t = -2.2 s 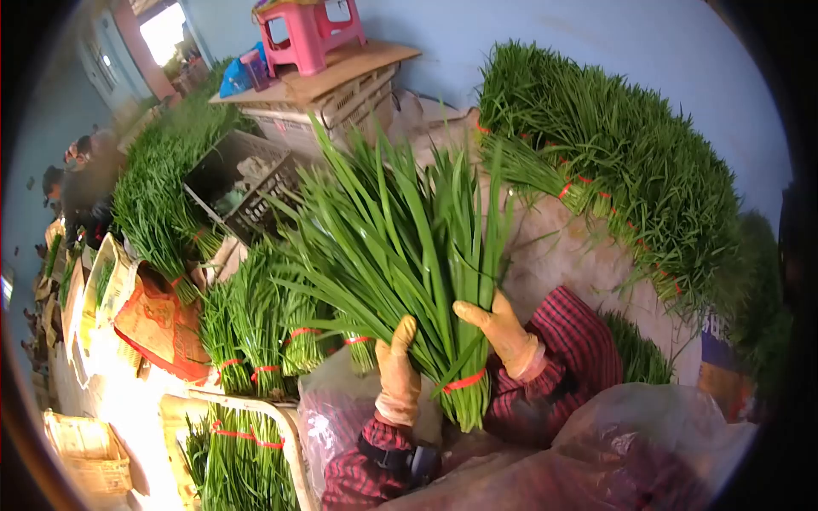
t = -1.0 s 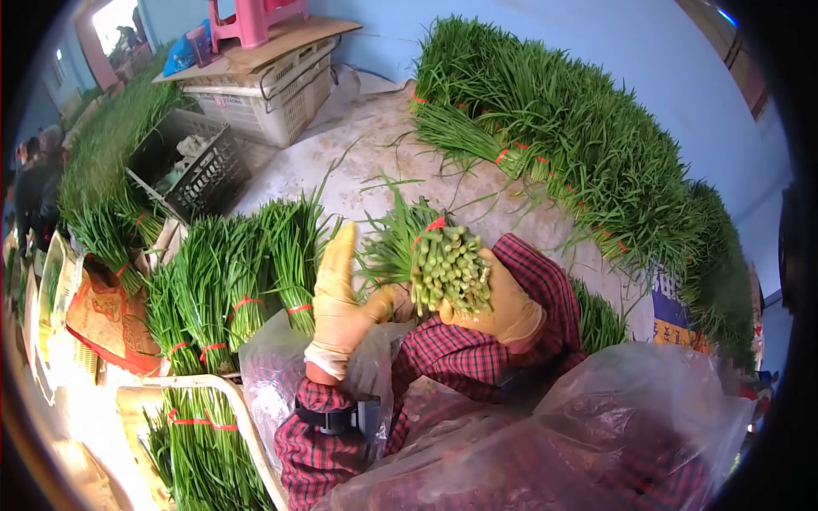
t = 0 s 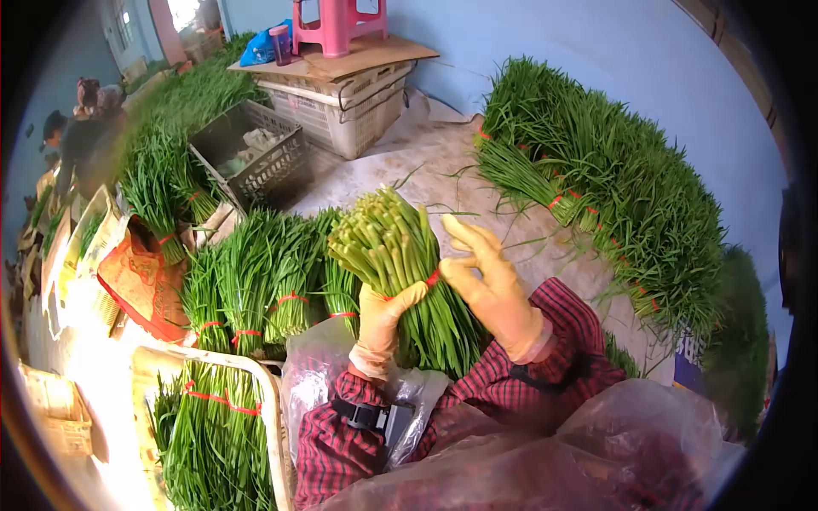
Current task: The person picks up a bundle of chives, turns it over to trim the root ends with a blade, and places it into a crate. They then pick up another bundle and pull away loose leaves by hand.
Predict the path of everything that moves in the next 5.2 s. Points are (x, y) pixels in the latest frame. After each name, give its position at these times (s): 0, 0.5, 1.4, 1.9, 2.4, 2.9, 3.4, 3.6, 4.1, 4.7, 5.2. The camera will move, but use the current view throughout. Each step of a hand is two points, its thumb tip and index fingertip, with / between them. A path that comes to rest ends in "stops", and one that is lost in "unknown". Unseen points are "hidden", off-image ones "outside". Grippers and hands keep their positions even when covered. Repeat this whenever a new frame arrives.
chive bundle with red band: (412, 284) (408, 273) (100, 400) (94, 474) (159, 422) (168, 418) (175, 412) (175, 417) (171, 410) (169, 421) (169, 421)
chive bundle with red band: (340, 284) (340, 284) (340, 284) (340, 284) (340, 284) (340, 284) (340, 284) (340, 284) (280, 234) (385, 179) (563, 234)
right hand: (445, 269)/(454, 220) (401, 308)/(443, 230) (379, 362)/(359, 271) (368, 352)/(353, 321) (373, 355)/(365, 339) (372, 361)/(363, 347) (370, 339)/(373, 333) (349, 316)/(366, 308) (343, 324)/(368, 307) (404, 244)/(375, 249) (458, 281)/(422, 284)

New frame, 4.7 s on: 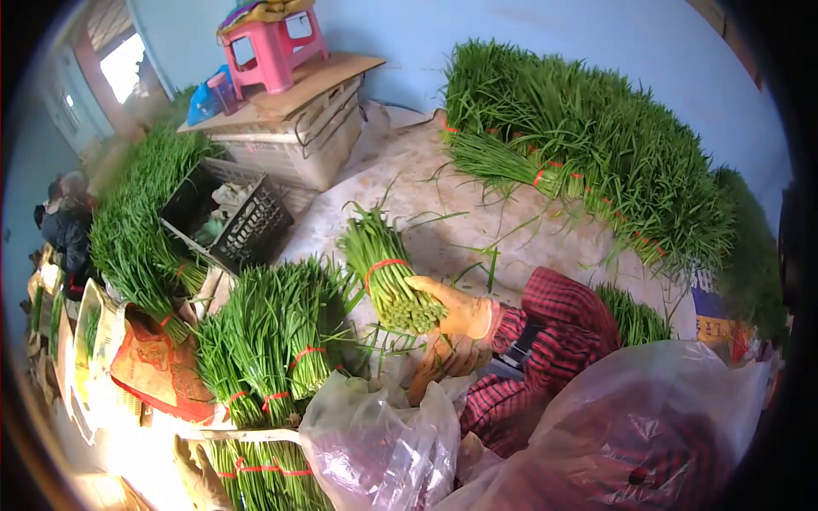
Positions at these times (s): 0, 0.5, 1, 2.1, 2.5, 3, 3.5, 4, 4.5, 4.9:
chive bundle with red band: (386, 271) (383, 310) (413, 291) (403, 291) (396, 289) (389, 300) (386, 308) (369, 324) (416, 283) (351, 309)
left hand: (188, 445)/(174, 434) (364, 328)/(402, 299) (427, 328)/(415, 312) (420, 330)/(411, 320) (429, 334)/(419, 323) (422, 334)/(408, 327) (412, 337)/(398, 330) (376, 335)/(376, 329) (363, 344)/(385, 341) (371, 336)/(380, 318)
right hand: (409, 284)/(381, 295) (478, 316)/(439, 323) (450, 292)/(444, 277) (455, 279)/(468, 233) (420, 283)/(420, 260) (418, 262)/(415, 259) (422, 258)/(420, 255) (429, 368)/(420, 297) (457, 282)/(432, 314) (424, 352)/(400, 306)

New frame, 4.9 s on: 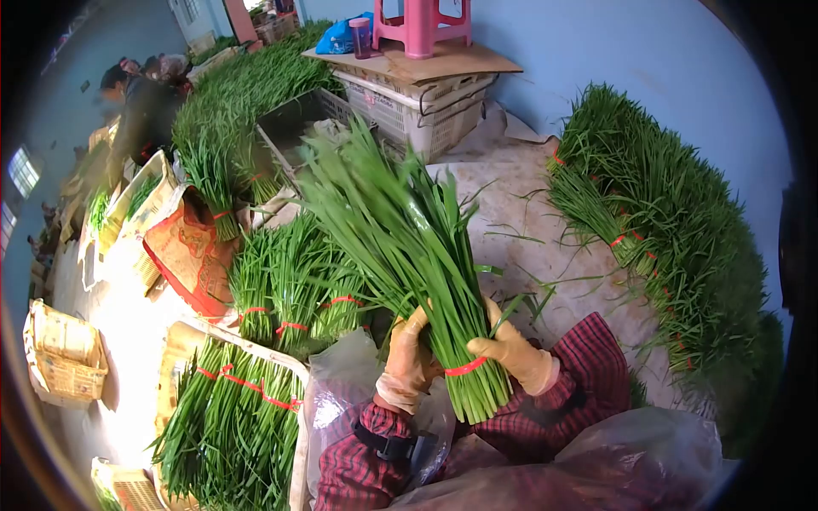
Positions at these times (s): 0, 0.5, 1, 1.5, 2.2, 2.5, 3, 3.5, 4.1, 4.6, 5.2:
chive bundle with red band: (419, 275) (459, 277) (450, 279) (444, 279) (454, 282) (467, 282) (478, 285) (461, 280) (470, 284) (470, 285) (451, 280)
left hand: (429, 306)/(442, 295) (460, 311)/(448, 297) (430, 309)/(429, 301) (428, 310)/(422, 302) (439, 317)/(437, 308) (463, 318)/(462, 314) (474, 327)/(473, 323) (443, 317)/(442, 312) (463, 320)/(461, 314) (469, 322)/(468, 318) (429, 313)/(434, 304)
right hand: (470, 342)/(464, 292) (487, 306)/(485, 294) (487, 298)/(482, 283) (517, 296)/(519, 272) (507, 292)/(509, 286) (483, 272)/(488, 248) (487, 261)/(488, 246) (609, 218)/(605, 213) (475, 261)/(469, 239) (482, 258)/(479, 249) (552, 242)/(550, 234)

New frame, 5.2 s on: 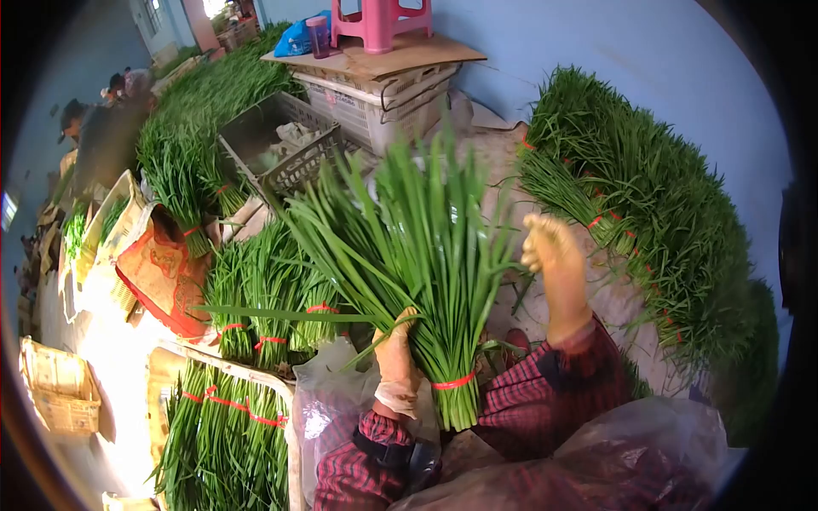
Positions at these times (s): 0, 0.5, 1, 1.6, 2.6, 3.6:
chive bundle with red band: (424, 281) (448, 283) (459, 305) (441, 288) (441, 277) (462, 289)
left hand: (405, 317)/(408, 308) (431, 319)/(429, 309) (447, 318)/(438, 299) (427, 316)/(421, 303) (450, 317)/(440, 303) (466, 326)/(456, 314)
right hand: (527, 235)/(524, 226) (476, 288)/(483, 265) (487, 277)/(472, 275) (473, 280)/(474, 266) (452, 257)/(457, 253) (433, 257)/(425, 229)

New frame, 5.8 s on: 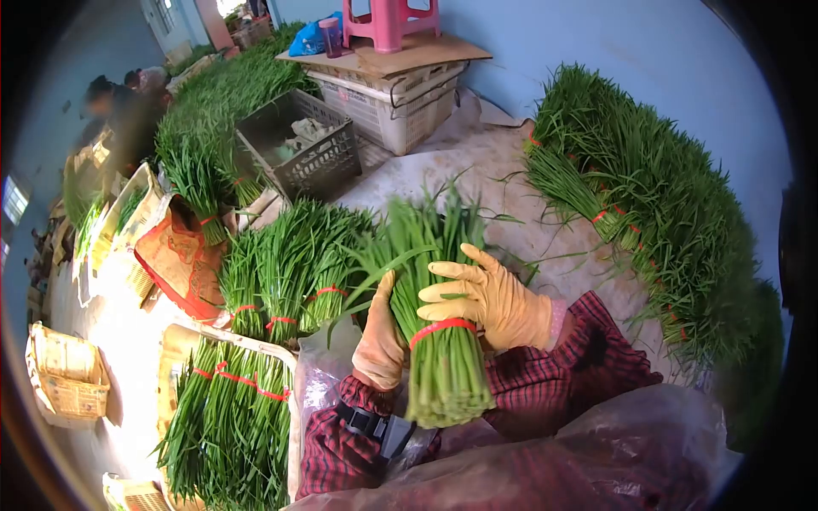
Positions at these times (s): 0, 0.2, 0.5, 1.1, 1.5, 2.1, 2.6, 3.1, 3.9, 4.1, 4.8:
chive bundle with red band: (432, 304) (433, 265) (478, 260) (443, 276) (367, 234) (315, 408) (347, 372) (345, 395) (332, 412) (335, 409) (325, 430)
orange-brown rag: hidden (484, 334) hidden hidden hidden (451, 332) (448, 343) (448, 324) (401, 333) (394, 330) (436, 333)
left hand: (389, 274)/(428, 263) (395, 283)/(433, 290) (387, 279)/(370, 251) (463, 308)/(433, 252) (377, 265)/(335, 218) (326, 439)/(295, 372) (365, 411)/(326, 322) (371, 403)/(324, 336) (376, 397)/(332, 343) (377, 401)/(336, 345) (377, 426)/(308, 348)
right hand: (461, 330)/(424, 305) (453, 306)/(453, 238) (485, 245)/(483, 213) (440, 292)/(438, 247) (416, 329)/(424, 225) (475, 322)/(478, 320) (472, 330)/(486, 312) (462, 299)/(467, 298) (384, 290)/(393, 292) (390, 334)/(404, 331) (462, 296)/(472, 294)

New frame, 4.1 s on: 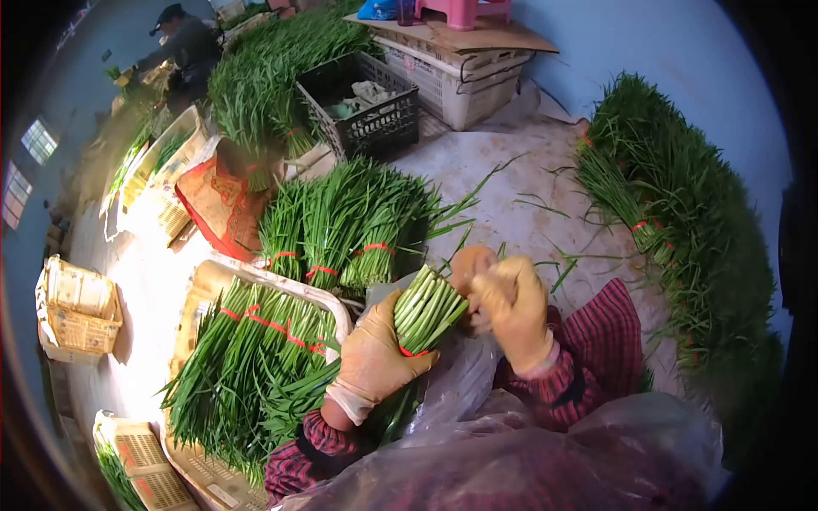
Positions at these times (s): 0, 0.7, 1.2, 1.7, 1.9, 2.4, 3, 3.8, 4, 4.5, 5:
chive bundle with red band: (211, 340) (211, 340) (211, 340) (211, 340) (211, 340) (211, 340) (211, 340) (214, 350) (213, 346) (236, 343) (231, 344)
chive bundle with red band: (390, 358) (377, 379) (355, 390) (166, 439) (109, 441) (178, 350) (172, 340) (139, 401) (144, 359) (191, 331) (203, 336)
orange-brown rag: (474, 278) (510, 288) (476, 349) (488, 316) (481, 319) (481, 318) hidden hidden hidden hidden hidden
left hand: (435, 354)/(403, 292) (433, 380)/(375, 291) (426, 387)/(371, 306) (186, 445)/(134, 369) (107, 425)/(55, 365) (203, 331)/(174, 292) (193, 339)/(165, 315) (161, 424)/(123, 406) (153, 378)/(121, 350) (219, 317)/(198, 292) (222, 321)/(201, 309)
right hand: (471, 281)/(485, 281) (541, 255)/(549, 256) (452, 273)/(461, 272) (497, 285)/(505, 284) (487, 292)/(495, 290) (491, 301)/(499, 295) (276, 281)/(268, 272) (219, 316)/(228, 313) (218, 317)/(229, 315) (233, 321)/(243, 318) (225, 320)/(235, 318)

